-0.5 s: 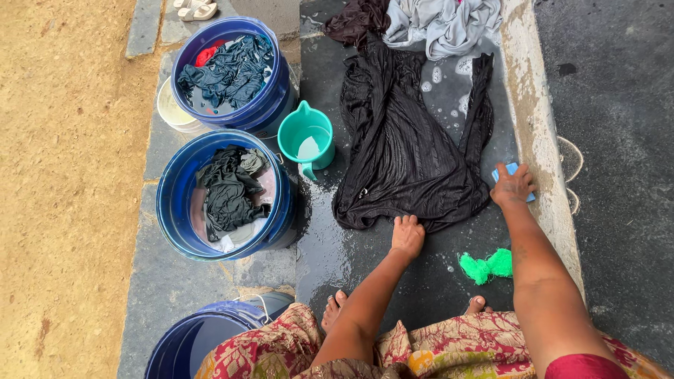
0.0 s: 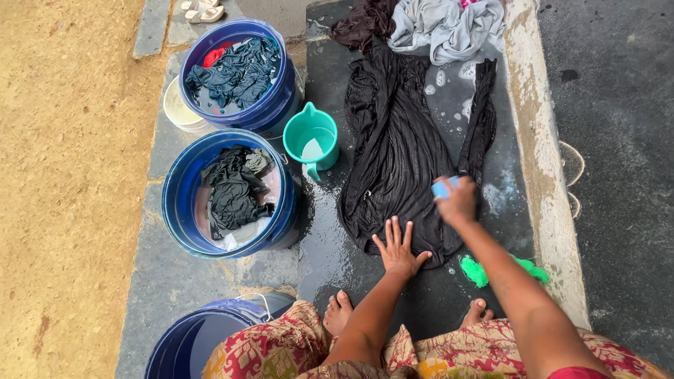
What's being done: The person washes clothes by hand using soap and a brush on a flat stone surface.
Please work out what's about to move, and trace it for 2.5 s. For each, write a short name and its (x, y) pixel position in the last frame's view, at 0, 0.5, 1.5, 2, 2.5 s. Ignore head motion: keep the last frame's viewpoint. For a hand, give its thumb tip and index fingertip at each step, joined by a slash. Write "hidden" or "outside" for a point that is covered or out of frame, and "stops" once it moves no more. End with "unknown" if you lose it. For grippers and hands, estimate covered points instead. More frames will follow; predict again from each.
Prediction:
blue soap bar: (445, 188) (378, 204) (424, 244) (370, 218) (356, 244)
black long-sleeved garment: (400, 163) (399, 154) (409, 161) (417, 156) (417, 161)
left hand: (431, 255)/(407, 221) (421, 257)/(396, 228) (419, 258)/(400, 227) (430, 271)/(422, 243) (430, 275)/(424, 246)
right hand: (438, 201)/(439, 184) (380, 218)/(364, 209) (416, 256)/(416, 234) (376, 233)/(358, 219) (369, 245)/(347, 244)

